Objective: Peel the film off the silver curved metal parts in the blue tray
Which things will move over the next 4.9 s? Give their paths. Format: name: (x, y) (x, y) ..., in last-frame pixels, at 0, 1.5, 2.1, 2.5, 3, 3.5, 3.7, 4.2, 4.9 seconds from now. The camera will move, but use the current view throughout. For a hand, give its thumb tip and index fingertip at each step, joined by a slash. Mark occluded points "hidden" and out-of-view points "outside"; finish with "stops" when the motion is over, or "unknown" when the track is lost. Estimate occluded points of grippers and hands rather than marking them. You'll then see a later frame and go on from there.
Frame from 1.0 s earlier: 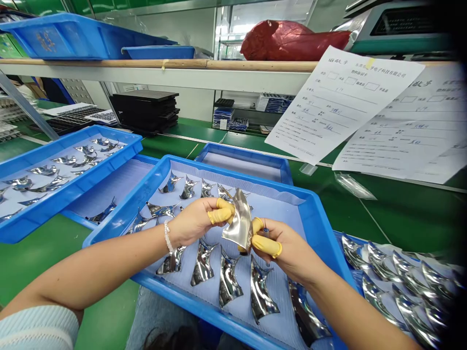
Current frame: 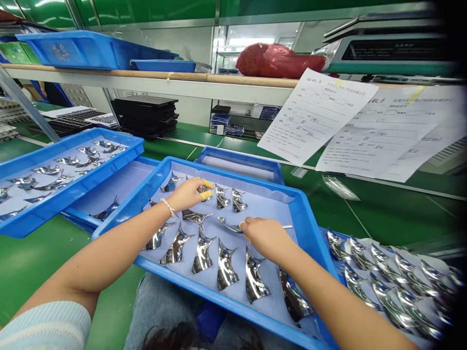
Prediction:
silver curved metal part: (239, 201) (236, 187) (234, 208) (246, 215) (233, 212) (234, 210) (232, 208) (232, 208) (234, 215)
thin metal pick tool: (285, 227) (262, 234) hidden hidden hidden (263, 216) stops
left hand: (210, 194)/(212, 189) (235, 191)/(231, 197) (231, 211)/(227, 212) (233, 221)/(232, 218) (233, 200)/(224, 211) (233, 202)/(224, 212) (231, 200)/(225, 211) (232, 210)/(225, 211) (231, 220)/(228, 218)
right hand: (251, 232)/(245, 235) (251, 209)/(246, 201) (237, 214)/(236, 218) (240, 228)/(235, 227) (252, 213)/(241, 219) (245, 213)/(243, 224) (242, 213)/(240, 225) (242, 210)/(242, 221) (240, 215)/(243, 224)

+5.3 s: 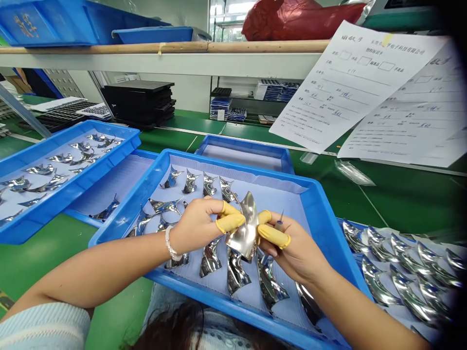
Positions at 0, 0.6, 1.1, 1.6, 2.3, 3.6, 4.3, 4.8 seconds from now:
silver curved metal part: (245, 227) (287, 217) (290, 249) stops
silver curved metal part: (228, 190) (228, 190) (228, 197) (239, 176) (247, 205) (238, 214) stops
thin metal pick tool: (279, 224) hidden hidden hidden hidden (272, 256) (244, 225) (264, 225)
left hand: (243, 218)/(239, 230) (231, 200)/(232, 212) (223, 189)/(226, 199) (222, 192)/(223, 201) (237, 210)/(236, 216) (225, 221)/(222, 224) (224, 225)/(222, 227) (233, 213)/(233, 213)
right hand: (253, 227)/(257, 234) (306, 231)/(301, 229) (260, 219)/(260, 219) (241, 186)/(242, 192) (250, 234)/(245, 231) (285, 270)/(257, 267) (257, 237)/(243, 241) unknown

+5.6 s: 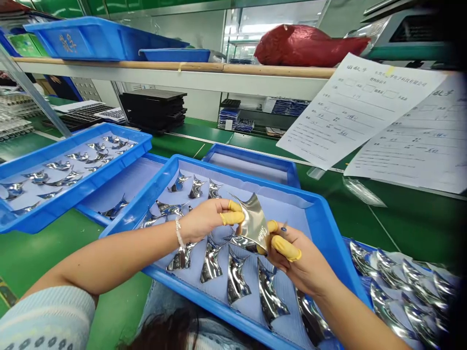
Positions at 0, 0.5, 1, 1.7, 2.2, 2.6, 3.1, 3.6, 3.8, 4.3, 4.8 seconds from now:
silver curved metal part: (252, 222) (266, 209) (290, 225) (297, 228) (310, 232) stops
silver curved metal part: (214, 189) (214, 189) (211, 193) hidden hidden hidden hidden (283, 225) (279, 224) (260, 214) (259, 212)
thin metal pick tool: (284, 230) hidden hidden hidden hidden hidden (286, 236) (276, 230) (272, 230) (272, 226) hidden
left hand: (247, 218)/(241, 222) (209, 205)/(211, 192) (209, 200)/(210, 202) (251, 256)/(256, 254) (256, 240)/(248, 235) (255, 245)/(248, 239) (251, 216)/(238, 224) (245, 207)/(236, 216) (245, 208)/(233, 216) (236, 200)/(233, 205) (203, 195)/(203, 186)
right hand: (271, 236)/(261, 243) (270, 229)/(273, 233) (295, 233)/(297, 235) (284, 238)/(272, 232) (261, 246)/(269, 247) (259, 249)/(266, 249) (271, 235)/(255, 235) (260, 233)/(254, 242) (257, 235)/(258, 248) (256, 230)/(257, 235) (261, 220)/(262, 218)

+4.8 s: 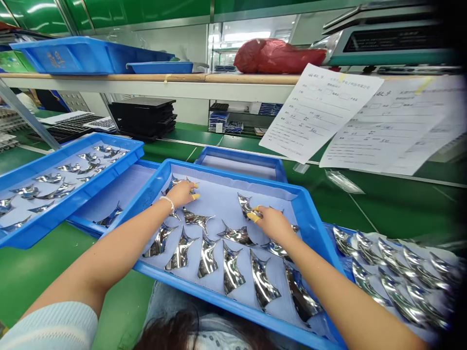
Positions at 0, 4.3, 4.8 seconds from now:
silver curved metal part: (191, 189) hidden (229, 197)

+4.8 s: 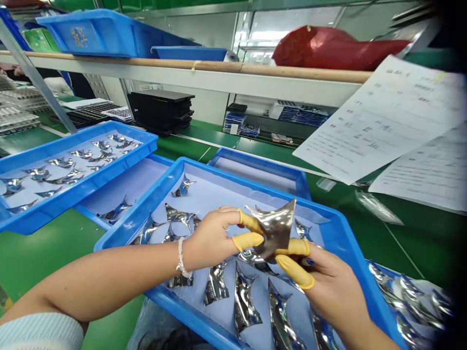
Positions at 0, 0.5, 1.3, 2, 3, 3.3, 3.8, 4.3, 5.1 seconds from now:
silver curved metal part: (275, 229) (283, 250) (263, 235) (263, 222) (254, 212) (231, 205) (240, 208) stops
silver curved metal part: (182, 186) (182, 186) (182, 186) (182, 186) (182, 186) (182, 186) hidden hidden (268, 241)
left hand: (262, 237)/(261, 236) (268, 254)/(266, 252) (262, 222)/(249, 229) (258, 221)/(252, 221) (247, 207)/(241, 211) (230, 209)/(231, 207) (236, 173)/(233, 171) (212, 176)/(209, 170) (282, 238)/(270, 222)
right hand: (273, 253)/(271, 255) (281, 270)/(267, 261) (288, 273)/(272, 274) (271, 257)/(260, 259) (286, 238)/(274, 229) (294, 229)/(279, 224) (286, 240)/(270, 234) (278, 244)/(262, 238) (284, 258)/(278, 261)

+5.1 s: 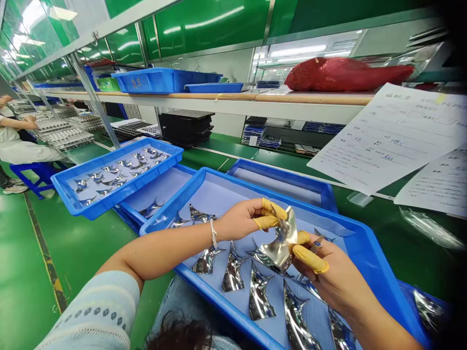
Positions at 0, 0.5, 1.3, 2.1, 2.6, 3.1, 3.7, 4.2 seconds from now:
silver curved metal part: (283, 240) (292, 236) (311, 257) (279, 230) (287, 238) (290, 231) (287, 229) (284, 232)
thin metal pick tool: (317, 244) hidden hidden (325, 254) (333, 248) (331, 238) (331, 247) (330, 255)
left hand: (289, 226)/(281, 218) (289, 238)/(282, 235) (290, 258)/(291, 258) (283, 217)/(278, 220) (287, 228)/(279, 234) (281, 221)/(274, 224) (283, 228)/(274, 232) (281, 228)/(273, 231)
right hand: (291, 243)/(289, 251) (293, 247)/(302, 258) (312, 274)/(298, 266) (293, 249)/(278, 247) (308, 246)/(292, 247) (307, 235)/(304, 247) (304, 249)/(298, 254) (295, 253)/(293, 256)

